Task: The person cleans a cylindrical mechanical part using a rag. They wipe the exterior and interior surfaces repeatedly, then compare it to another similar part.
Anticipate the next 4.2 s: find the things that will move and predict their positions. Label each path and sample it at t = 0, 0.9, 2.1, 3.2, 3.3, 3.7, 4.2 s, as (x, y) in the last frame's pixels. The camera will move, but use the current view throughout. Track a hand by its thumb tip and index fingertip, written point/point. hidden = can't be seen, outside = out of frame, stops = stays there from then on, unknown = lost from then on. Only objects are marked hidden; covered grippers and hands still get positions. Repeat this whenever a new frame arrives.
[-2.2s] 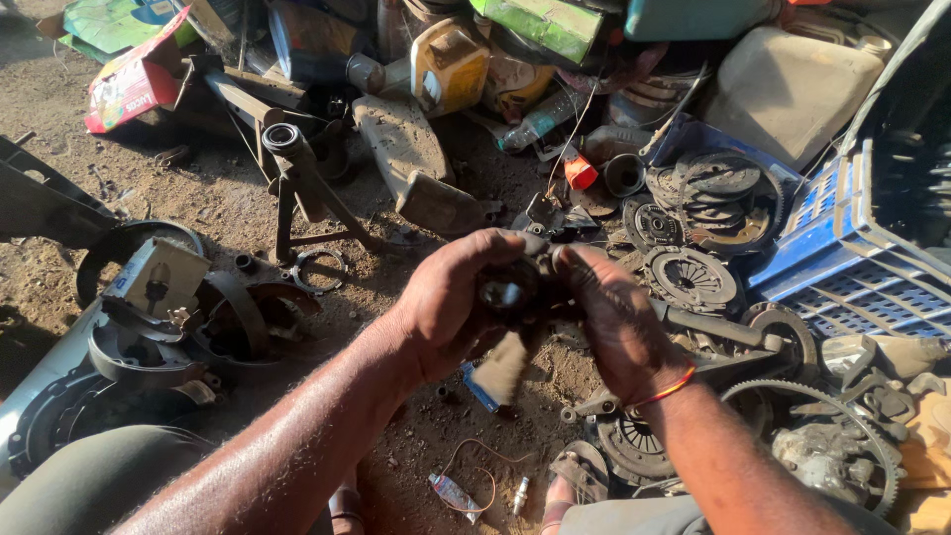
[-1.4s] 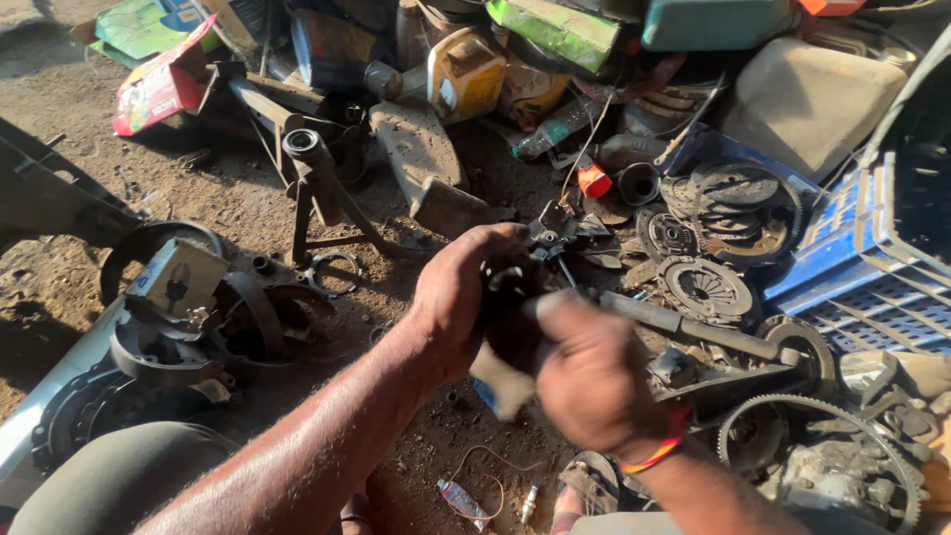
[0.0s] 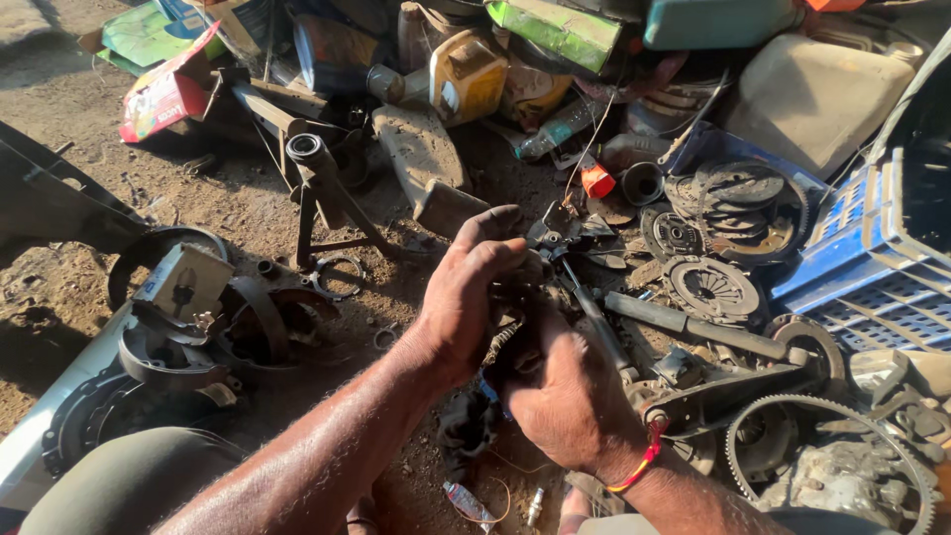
cylindrical metal part: (513, 285) (489, 246) (492, 252) (483, 268) (491, 266) (509, 272) (505, 298)
dirty dark rag: (468, 421) (468, 421) hidden (498, 320) (502, 312) (538, 301) (504, 367)
left hand: (509, 245)/(519, 209) (461, 191)/(483, 182) (468, 194)/(496, 187) (461, 215)/(488, 227) (468, 213)/(494, 217) (488, 220)/(511, 229) (525, 269)/(497, 244)
right hand: (510, 362)/(504, 292) (535, 348)/(537, 347) (493, 411)/(498, 401) (558, 316)/(546, 299) (559, 307)/(553, 293) (569, 319)/(542, 309) (476, 398)/(486, 377)

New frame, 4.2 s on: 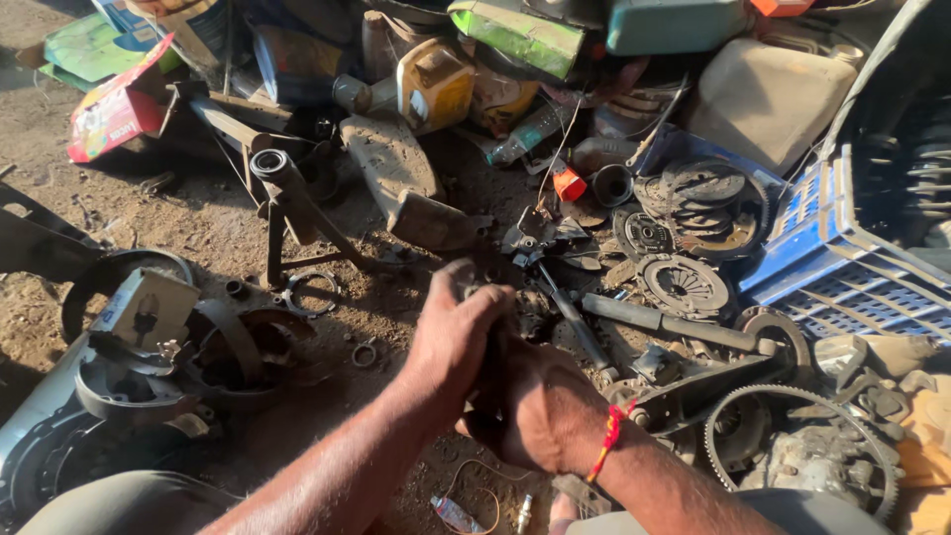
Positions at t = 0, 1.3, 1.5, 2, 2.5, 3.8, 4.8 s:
cylindrical metal part: (487, 315) (499, 312) (493, 312) (484, 303) (489, 310) (505, 303) (443, 256)
dirty dark rag: (490, 389) (512, 374) (496, 363) hidden hidden hidden (471, 401)
left hand: (506, 286)/(477, 260) (517, 298)/(466, 275) (497, 291)/(476, 268) (488, 260)/(490, 227) (488, 260)/(483, 211) (498, 258)/(493, 225) (421, 191)/(429, 207)
right hand: (463, 419)/(472, 396) (480, 417)/(488, 380) (461, 429)/(456, 361) (497, 422)/(464, 406) (476, 448)/(457, 421) (473, 428)/(464, 402) (510, 380)/(508, 372)

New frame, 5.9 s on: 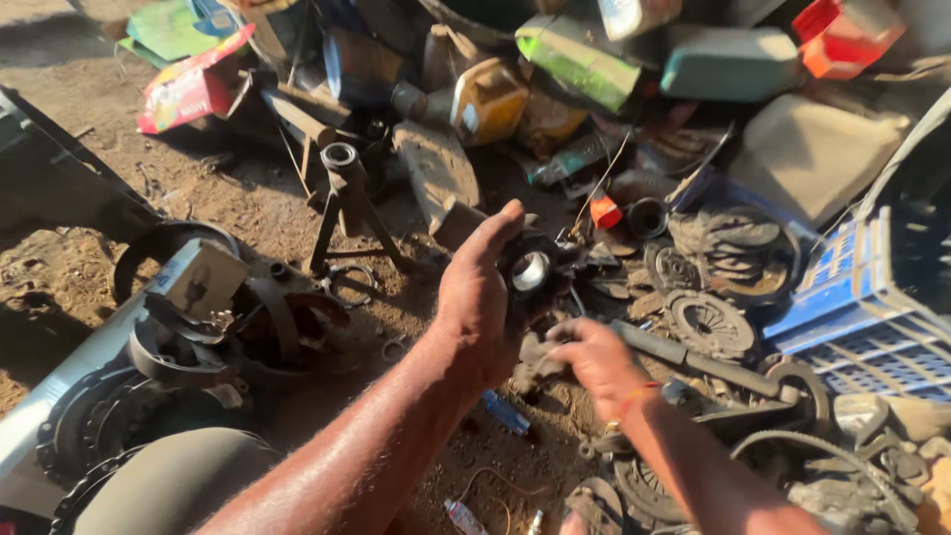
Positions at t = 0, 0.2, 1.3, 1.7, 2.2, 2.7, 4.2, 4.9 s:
cylindrical metal part: (528, 273) (522, 286) (574, 315) (552, 290) (555, 290) (541, 286) (554, 309) (541, 318)
dirty dark rag: (538, 361) (546, 361) (600, 334) (583, 293) (581, 301) (576, 314) (542, 371) (527, 384)
left hand: (511, 211)/(534, 220) (506, 228)/(536, 219) (570, 260)/(602, 268) (543, 236)/(577, 235) (543, 234)/(577, 230) (532, 234)/(550, 236) (553, 265)/(558, 241) (560, 290)/(521, 242)
right hand: (556, 348)/(552, 332) (585, 369)/(574, 351) (661, 289)/(654, 281) (587, 343)/(576, 330) (565, 367)/(551, 338) (606, 334)/(582, 331) (553, 429)/(553, 411) (538, 426)/(529, 408)

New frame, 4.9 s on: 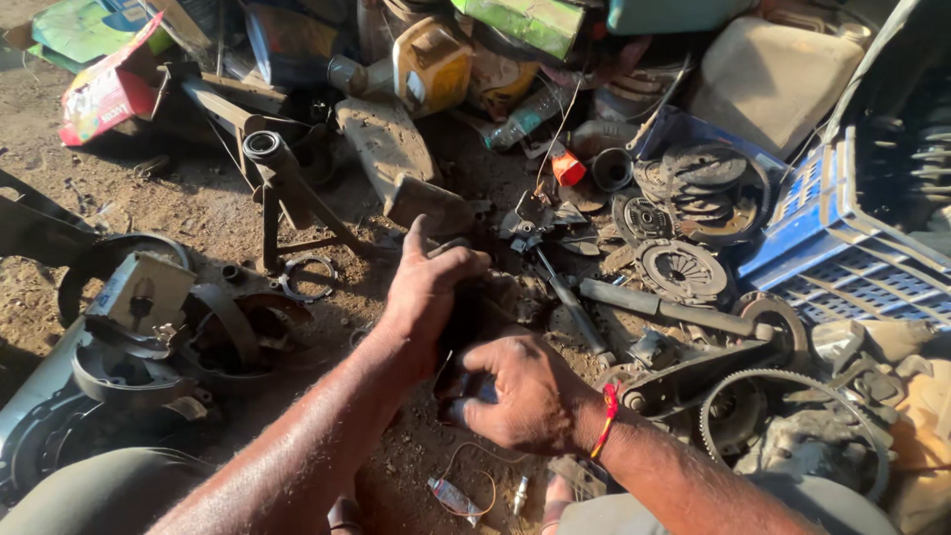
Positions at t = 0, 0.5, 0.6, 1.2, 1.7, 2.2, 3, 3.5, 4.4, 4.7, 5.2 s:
dirty dark rag: (458, 364) (478, 355) (480, 351) (486, 336) (486, 342) (469, 361) (465, 365) (479, 344) (445, 382) (463, 363) (464, 383)
left hand: (477, 261)/(441, 214) (490, 230)/(495, 273) (483, 231)/(494, 252) (495, 259)/(441, 243) (491, 267)/(443, 252) (475, 255)/(450, 254) (470, 252)/(460, 260) (495, 242)/(480, 222) (458, 229)/(466, 229) (478, 237)/(459, 222) (468, 226)/(437, 217)
right hand: (467, 407)/(461, 389) (469, 372)/(464, 345) (459, 377)/(453, 345) (444, 406)/(449, 383) (452, 393)/(463, 367) (448, 410)/(463, 381) (449, 427)/(461, 395) (491, 378)/(502, 371) (464, 412)/(484, 386) (458, 407)/(476, 381) (454, 423)/(479, 401)

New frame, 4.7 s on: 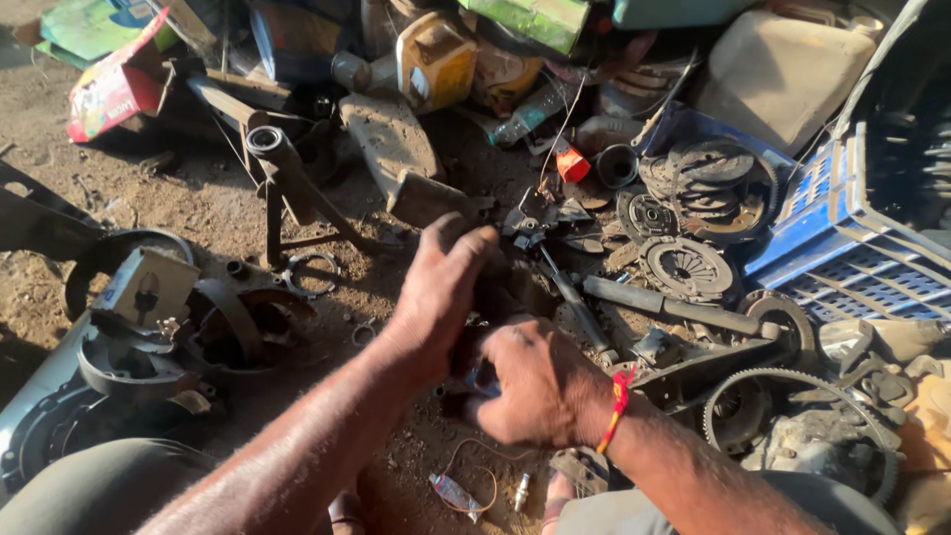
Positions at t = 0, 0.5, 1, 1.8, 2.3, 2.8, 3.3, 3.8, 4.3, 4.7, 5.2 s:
cylindrical metal part: (487, 282) (485, 280) (487, 297) (482, 293) (480, 293) (501, 259) (497, 287) (520, 261) stops
dirty dark rag: (468, 361) (469, 381) (475, 370) (461, 377) (474, 373) (505, 321) (501, 358) (500, 325) (511, 320) (522, 308) (501, 307)
left hand: (485, 234)/(466, 219) (475, 223)/(444, 214) (481, 247)/(476, 247) (474, 249)/(466, 246) (474, 246)/(470, 242) (471, 239)/(509, 246) (517, 272)/(498, 289) (501, 256)/(535, 242) (488, 242)/(515, 260) (499, 255)/(534, 256) (494, 253)/(510, 269)
right hand: (463, 405)/(481, 379) (459, 422)/(484, 399) (440, 406)/(457, 371) (451, 418)/(501, 399) (461, 412)/(508, 400) (504, 328)/(491, 330) (484, 376)/(492, 357) (576, 357)/(530, 364) (510, 341)/(493, 337) (554, 334)/(515, 344) (507, 338)/(495, 332)

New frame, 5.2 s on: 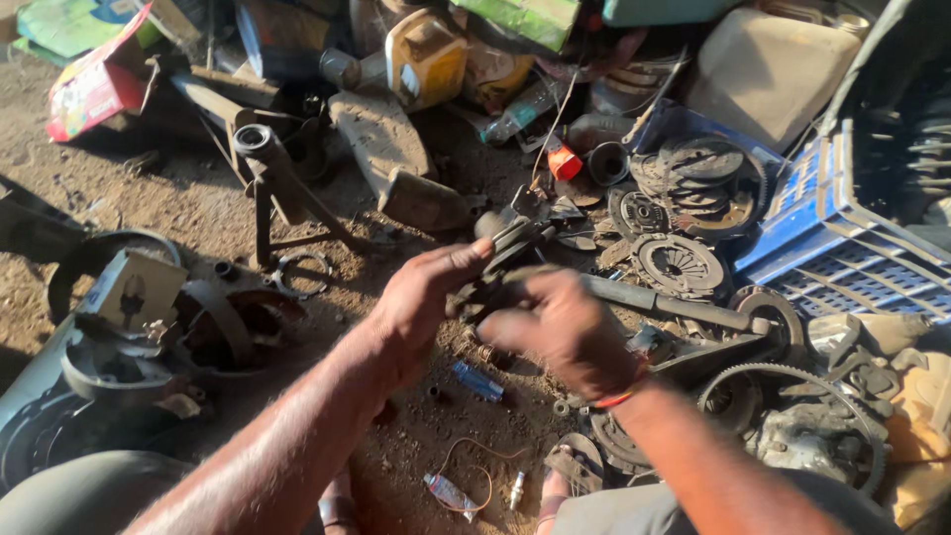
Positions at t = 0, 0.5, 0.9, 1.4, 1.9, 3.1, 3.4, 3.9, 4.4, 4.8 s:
cylindrical metal part: (505, 253) (505, 266) (504, 240) (497, 267) (440, 200) (510, 250) (487, 268) (511, 256) (507, 241) (486, 267)
dirty dark rag: (490, 297) (473, 353) (506, 289) (478, 348) (476, 319) (499, 305) (465, 342) (500, 310) (529, 279) (465, 346)
left hand: (483, 243)/(499, 259) (497, 258)/(517, 259) (469, 235)/(503, 221) (504, 262)/(504, 270) (471, 234)/(433, 162) (503, 273)/(520, 233) (499, 270)/(489, 269) (505, 269)/(522, 259) (498, 262)/(519, 239) (486, 240)/(490, 255)
right hand: (497, 329)/(485, 323) (486, 391)/(484, 374) (515, 338)/(494, 334) (474, 371)/(464, 352) (532, 287)/(506, 275) (530, 388)/(504, 384) (472, 377)/(477, 348) (524, 382)/(507, 376) (567, 318)/(529, 325) (500, 348)/(514, 349)

